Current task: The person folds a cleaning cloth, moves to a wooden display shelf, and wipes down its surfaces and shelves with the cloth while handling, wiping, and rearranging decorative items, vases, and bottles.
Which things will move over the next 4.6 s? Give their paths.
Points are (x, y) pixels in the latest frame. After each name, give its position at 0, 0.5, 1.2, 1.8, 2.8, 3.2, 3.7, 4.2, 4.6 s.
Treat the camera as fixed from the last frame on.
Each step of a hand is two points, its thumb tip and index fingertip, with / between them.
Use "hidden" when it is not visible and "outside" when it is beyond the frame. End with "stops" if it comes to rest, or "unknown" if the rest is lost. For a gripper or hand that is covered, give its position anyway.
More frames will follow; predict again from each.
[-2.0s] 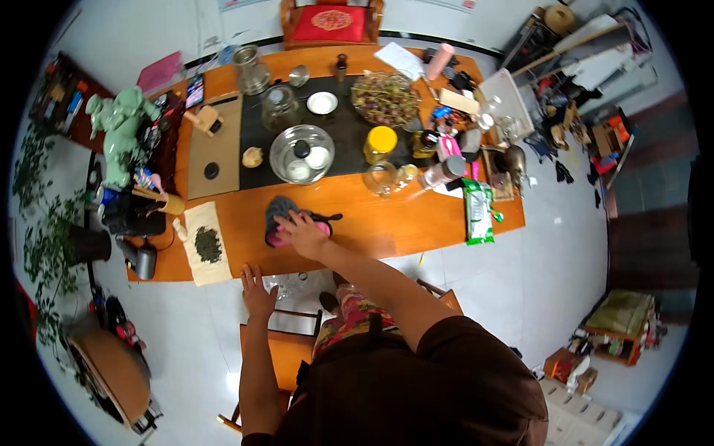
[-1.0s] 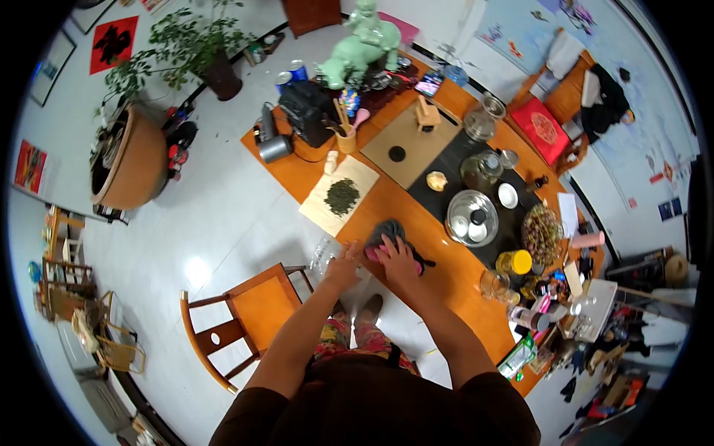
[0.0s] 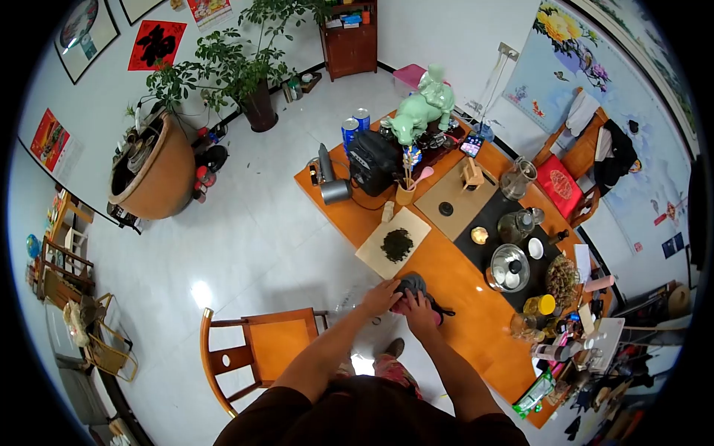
pink and grey cleaning cloth: (415, 297) (438, 335) (440, 277) (437, 303) (364, 214) (345, 224) (355, 215) (347, 222) (304, 205)
left hand: (400, 295)/(397, 281) (383, 308)/(390, 291) (382, 309)/(390, 289) (382, 308)/(389, 291) (287, 213)/(290, 213) (278, 202)/(283, 204) (292, 175)/(298, 168) (304, 166)/(314, 162) (310, 174)/(318, 172)
right hand: (405, 310)/(403, 300) (425, 344)/(427, 336) (435, 288)/(434, 276) (429, 316)/(430, 307) (355, 214)/(361, 211) (333, 229)/(338, 223) (341, 218)/(350, 211) (335, 219)/(352, 218) (311, 205)/(314, 205)

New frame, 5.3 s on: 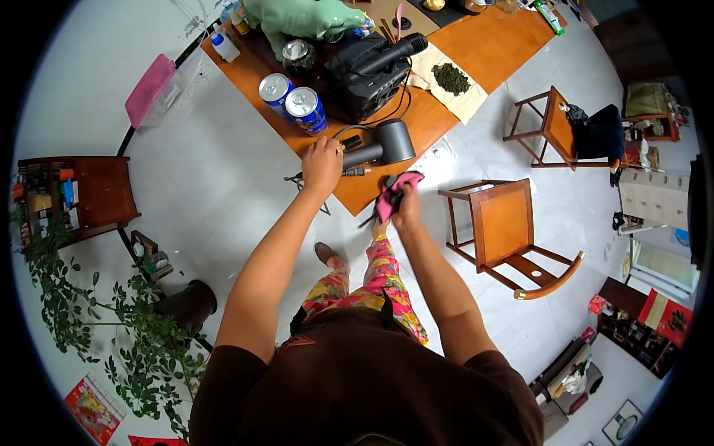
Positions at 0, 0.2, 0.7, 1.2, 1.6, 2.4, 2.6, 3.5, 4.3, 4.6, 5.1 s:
pink and grey cleaning cloth: (396, 194) (371, 221) (388, 198) (293, 219) (279, 142) (246, 99) (247, 96) (231, 86) (211, 35) (232, 17) (205, 42)
left hand: (338, 153)/(336, 143) (343, 146)/(338, 138) (334, 157)/(331, 145) (285, 224)/(281, 214) (242, 267)/(240, 261) (229, 243)/(231, 239) (220, 214)/(223, 212) (208, 114)/(215, 101) (207, 49)/(211, 35) (227, 26)/(229, 16) (204, 39)/(210, 40)
right hand: (398, 182)/(398, 177) (374, 206)/(371, 202) (386, 186)/(395, 180) (296, 236)/(288, 218) (271, 153)/(269, 145) (240, 112)/(241, 96) (234, 111)/(241, 88) (236, 86)/(235, 72) (238, 80)/(255, 67) (243, 85)/(261, 70) (243, 85)/(262, 71)

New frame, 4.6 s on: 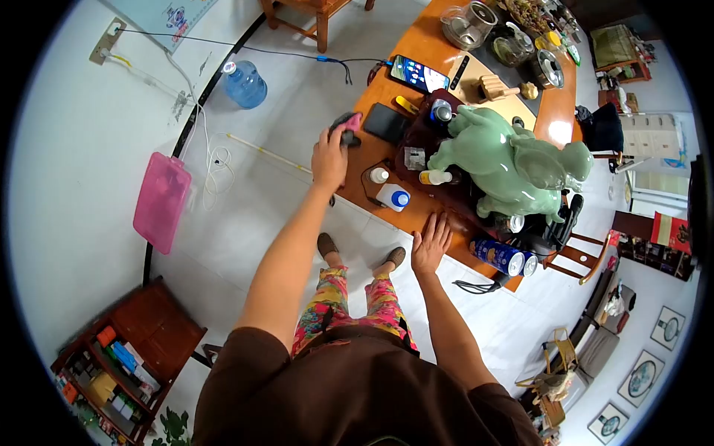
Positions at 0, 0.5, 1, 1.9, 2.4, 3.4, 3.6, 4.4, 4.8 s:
pink and grey cleaning cloth: (346, 129) (315, 173) (335, 134) (338, 207) (398, 245) (420, 232) (423, 215) (125, 363) (89, 408)
left hand: (345, 146)/(339, 128) (318, 171)/(315, 165) (338, 151)/(337, 133) (349, 222)/(348, 213) (380, 250)/(398, 248) (266, 302)/(270, 294) (243, 323)/(248, 313) (156, 364)/(159, 357) (121, 399)/(123, 400)
right hand: (416, 232)/(435, 213) (416, 231)/(435, 213) (417, 231)/(435, 213) (414, 233)/(434, 214) (397, 255)/(405, 234) (425, 243)/(415, 223) (420, 225)/(419, 209) (127, 359)/(118, 362) unknown

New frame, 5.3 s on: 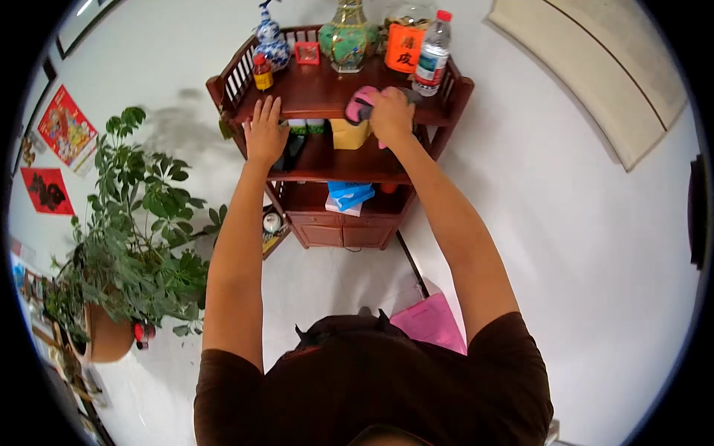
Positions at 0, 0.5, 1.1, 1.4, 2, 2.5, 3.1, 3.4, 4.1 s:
left hand: (285, 125)/(278, 97) (286, 131)/(279, 100) (289, 148)/(277, 120) (302, 164)/(291, 141) unknown
right hand: (374, 111)/(368, 100) (376, 114)/(359, 100) (376, 118)/(361, 103) (390, 118)/(382, 104) (379, 120)/(370, 98) (380, 121)/(369, 98) (380, 120)/(369, 98) (380, 120)/(368, 99) (381, 124)/(363, 108)

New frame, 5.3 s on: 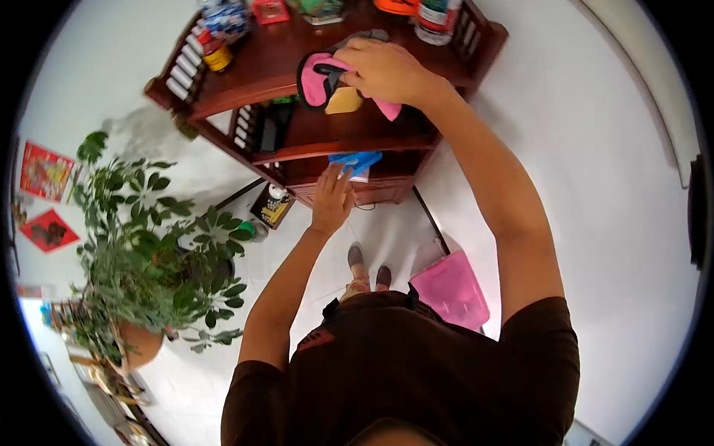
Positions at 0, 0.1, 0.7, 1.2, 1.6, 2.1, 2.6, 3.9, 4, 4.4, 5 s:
pink and grey cleaning cloth: (337, 78) (360, 75) (383, 78) (387, 73) (391, 75) (380, 61) (263, 46) (494, 87) (468, 119) (497, 89) (254, 118)
left hand: (351, 191)/(350, 170) (370, 186)/(374, 169) (407, 145)/(396, 131) (411, 134)/(402, 123) (418, 149)/(411, 137) (339, 210)/(335, 195) (265, 169)/(253, 153) (270, 108)/(241, 82) (270, 109)/(241, 83) (273, 111)/(241, 83) (242, 132)/(222, 104)
right hand: (342, 80)/(335, 62) (367, 83)/(362, 63) (362, 79)/(361, 70) (366, 81)/(363, 70) (370, 81)/(367, 72) (377, 73)/(381, 59) (262, 32)/(274, 26) (478, 88)/(492, 74) (455, 126)/(464, 111) (472, 95)/(493, 71) (271, 140)/(245, 136)

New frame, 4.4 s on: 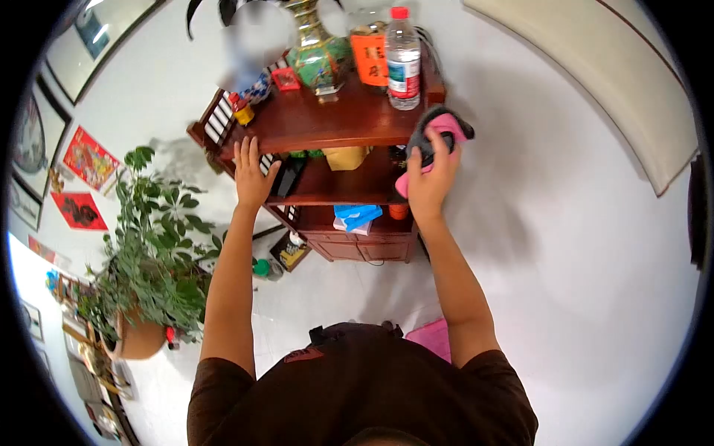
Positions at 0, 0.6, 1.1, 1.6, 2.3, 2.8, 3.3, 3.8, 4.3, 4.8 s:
pink and grey cleaning cloth: (435, 143) (260, 165) (379, 192) (306, 206) (309, 211) (345, 215) (309, 224) (243, 187) (257, 211) (317, 140)
left hand: (277, 162)/(255, 138) (254, 175)/(241, 151) (305, 317)/(298, 305) (304, 303)/(297, 294) (320, 304)/(314, 294) (307, 326)/(302, 319) (304, 306)/(299, 300) (222, 216)/(234, 211) (263, 213)/(235, 201) (333, 139)/(321, 121)
right hand: (415, 151)/(429, 128) (271, 183)/(253, 177) (393, 208)/(371, 192) (317, 213)/(305, 212) (317, 221)/(313, 219) (355, 226)/(347, 224) (314, 232)/(311, 229) (246, 196)/(246, 193) (260, 184)/(243, 197) (366, 163)/(361, 147)

